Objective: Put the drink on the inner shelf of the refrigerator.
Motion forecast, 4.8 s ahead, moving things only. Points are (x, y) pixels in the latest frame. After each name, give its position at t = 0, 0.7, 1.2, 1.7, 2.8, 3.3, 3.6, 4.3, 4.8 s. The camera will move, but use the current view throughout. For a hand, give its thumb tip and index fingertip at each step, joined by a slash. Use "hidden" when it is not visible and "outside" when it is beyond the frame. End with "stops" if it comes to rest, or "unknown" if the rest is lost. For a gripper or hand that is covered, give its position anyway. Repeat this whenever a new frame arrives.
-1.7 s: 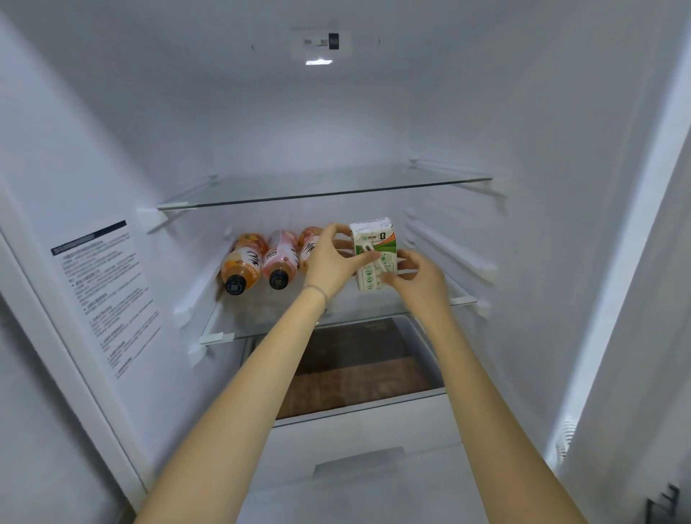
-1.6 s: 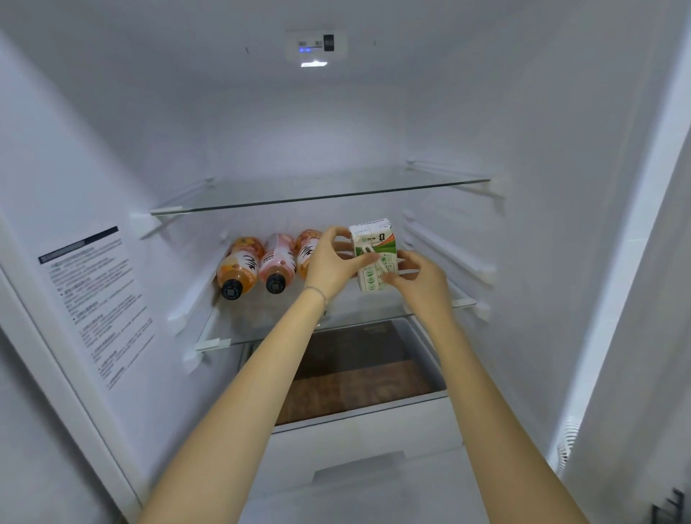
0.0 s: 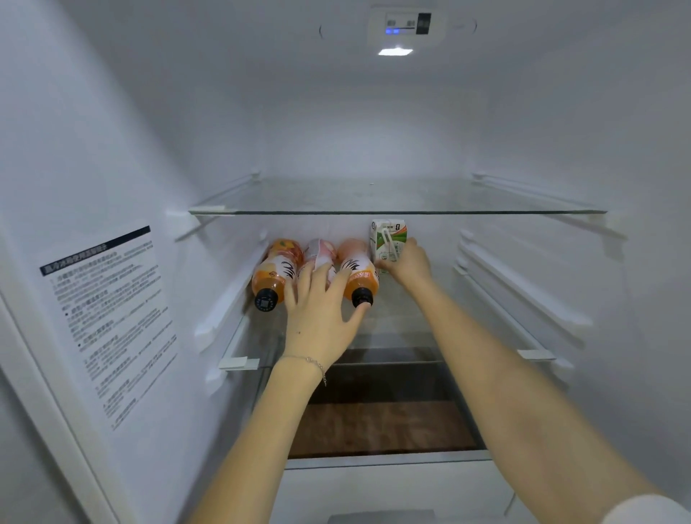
left hand: (365, 296)/(346, 261) (362, 304)/(341, 276) (448, 430)/(435, 351) unknown
right hand: (374, 264)/(400, 249) (382, 289)/(409, 261) (482, 462)/(508, 372) unknown

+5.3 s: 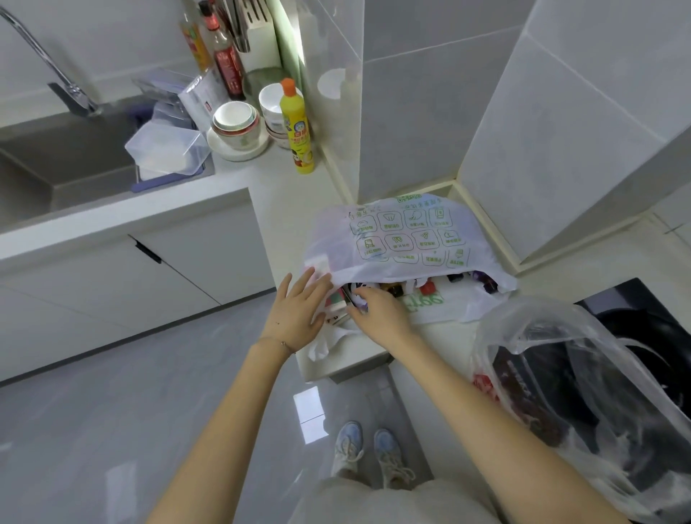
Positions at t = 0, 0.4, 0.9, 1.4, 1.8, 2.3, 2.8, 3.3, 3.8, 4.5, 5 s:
blue and white milk carton: hidden (330, 295) (337, 303) (354, 291) (384, 273) (402, 256) (350, 271) (337, 284) (336, 283) (339, 277) (341, 284)
purple drink bottle: (358, 292) (358, 292) (358, 292) (358, 292) (358, 292) (358, 292) (358, 292) (367, 295) (368, 294) (382, 298) (384, 300)
left hand: (315, 318)/(327, 286) (321, 317)/(319, 289) (319, 317)/(321, 282) (327, 310)/(323, 272) (387, 293)/(367, 247) (396, 261)/(374, 234) (366, 290)/(349, 248) (348, 302)/(337, 268) (345, 298)/(338, 268) (349, 292)/(342, 261) (351, 300)/(344, 268)
right hand: (349, 305)/(355, 299) (329, 300)/(342, 300) (332, 309)/(345, 300) (349, 298)/(363, 285) (387, 263)/(404, 255) (434, 252)/(425, 248) (393, 304)/(402, 286) (375, 316)/(383, 302) (375, 311)/(384, 302) (376, 271)/(389, 268) (370, 316)/(385, 276)

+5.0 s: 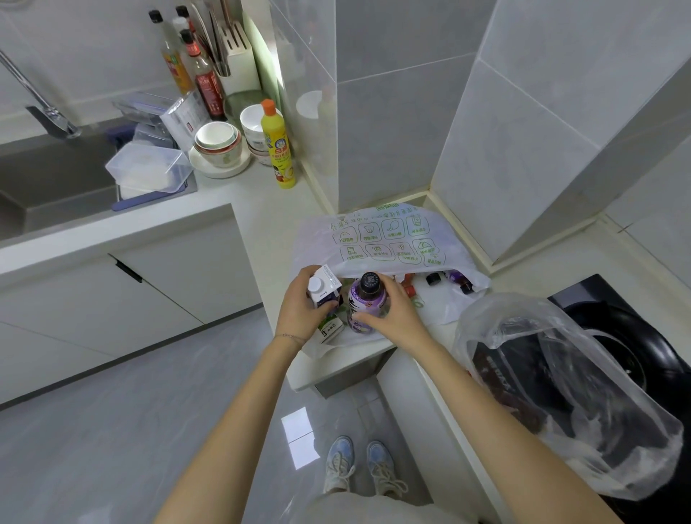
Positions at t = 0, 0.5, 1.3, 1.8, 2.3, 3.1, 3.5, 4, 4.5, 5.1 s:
blue and white milk carton: (325, 288) (325, 280) outside hidden hidden hidden hidden hidden hidden hidden
purple drink bottle: (367, 303) (373, 297) outside hidden hidden hidden hidden hidden hidden hidden
left hand: (335, 304)/(327, 272) (337, 297)/(315, 269) (208, 519)/(138, 511) unknown
right hand: (354, 317)/(367, 279) (354, 306)/(387, 274) outside/(234, 434) unknown

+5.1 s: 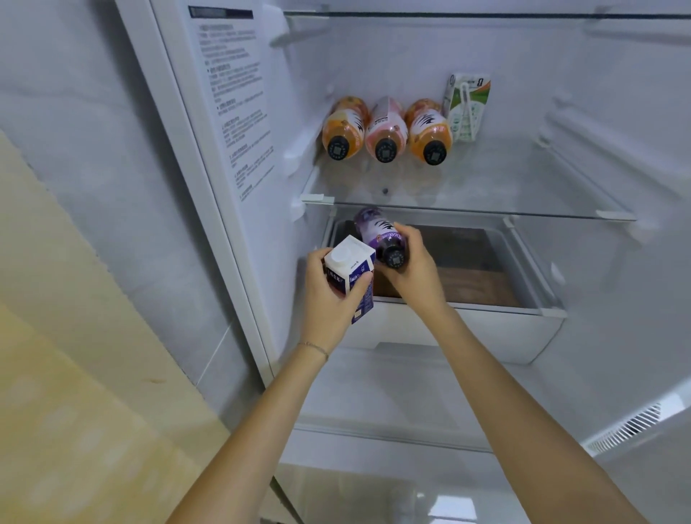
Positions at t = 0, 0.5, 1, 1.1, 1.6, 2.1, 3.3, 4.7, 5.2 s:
blue and white milk carton: (351, 276) (345, 277) (347, 280) (346, 280) (340, 282) (346, 280) (350, 272) (555, 137) (534, 130)
purple drink bottle: (380, 236) (371, 242) (364, 240) (360, 237) (346, 233) (344, 223) stops
left hand: (372, 272)/(343, 251) (365, 281)/(335, 261) (369, 285)/(336, 263) (367, 286)/(335, 264) (364, 290)/(329, 266) (369, 289)/(336, 266) (373, 268)/(334, 256) (436, 238)/(428, 225) (469, 178)/(451, 147)
right hand: (373, 263)/(394, 227) (372, 271)/(383, 234) (377, 283)/(374, 241) (378, 288)/(373, 243) (351, 278)/(359, 243) (345, 255)/(361, 230) (381, 295)/(383, 244) (529, 165)/(583, 115) (528, 151)/(547, 113)

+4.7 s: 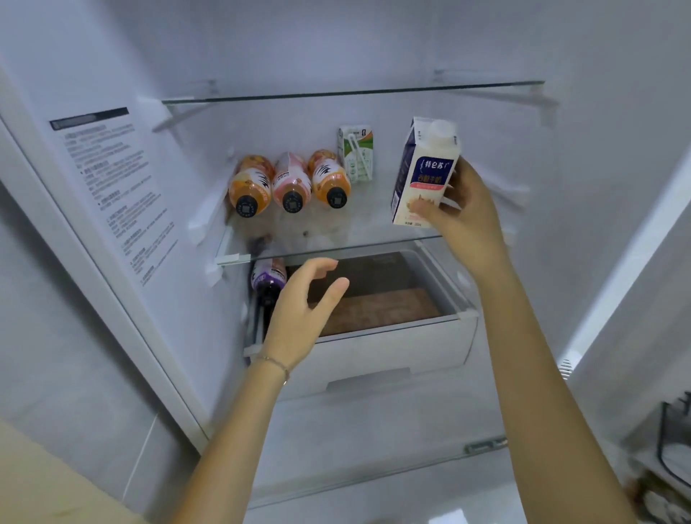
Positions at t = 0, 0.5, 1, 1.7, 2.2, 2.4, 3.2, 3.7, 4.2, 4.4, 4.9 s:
blue and white milk carton: (425, 175) (413, 168) (401, 158) (387, 149) (387, 154) (387, 154) (387, 154) hidden hidden hidden hidden
left hand: (349, 277)/(342, 265) (364, 221)/(345, 195) (355, 203)/(330, 180) (345, 194)/(319, 169) (357, 213)/(337, 182) (382, 233)/(361, 193) outside unknown
right hand: (410, 201)/(439, 157) (411, 186)/(418, 155) (401, 174)/(406, 165) (384, 164)/(389, 157) (390, 184)/(404, 163) (403, 222)/(425, 180) outside unknown

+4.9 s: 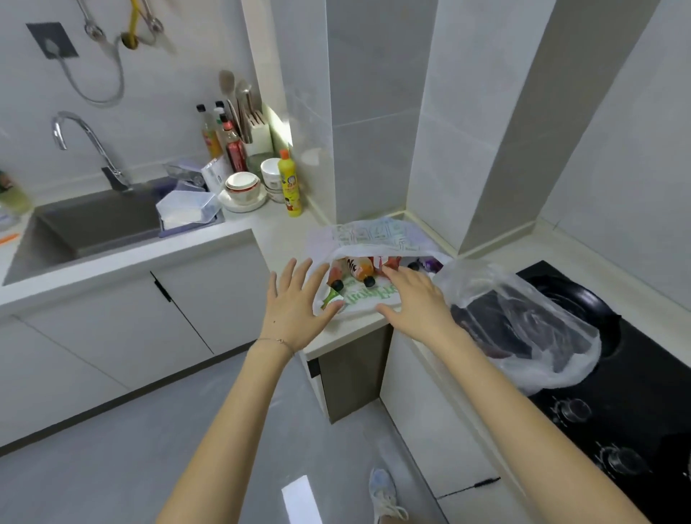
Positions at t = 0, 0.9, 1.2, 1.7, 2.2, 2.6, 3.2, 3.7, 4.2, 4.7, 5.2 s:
pink drink bottle: (337, 274) (337, 274) (337, 274) (338, 274) (348, 261) (346, 252) (340, 245) (311, 212) (295, 253) (296, 263) (296, 250)
green and white drink carton: (330, 296) (330, 296) (330, 296) (330, 296) (330, 296) (330, 296) (330, 296) (330, 296) (334, 298) (338, 307) (359, 288)
left hand: (341, 297)/(325, 261) (341, 260)/(327, 248) (329, 264)/(319, 252) (327, 271)/(320, 253) (337, 275)/(339, 246) (355, 259)/(349, 238) (353, 257)/(344, 229) (329, 220)/(315, 191) (312, 258)/(297, 234) (311, 270)/(296, 244) (312, 257)/(296, 230)
right hand: (377, 301)/(386, 262) (347, 286)/(346, 271) (333, 285)/(342, 282) (332, 280)/(340, 282) (350, 263)/(357, 258) (347, 250)/(345, 236) (365, 258)/(371, 246) (346, 265)/(352, 253) (327, 297)/(334, 284) (325, 308)/(338, 300) (358, 292)/(369, 277)

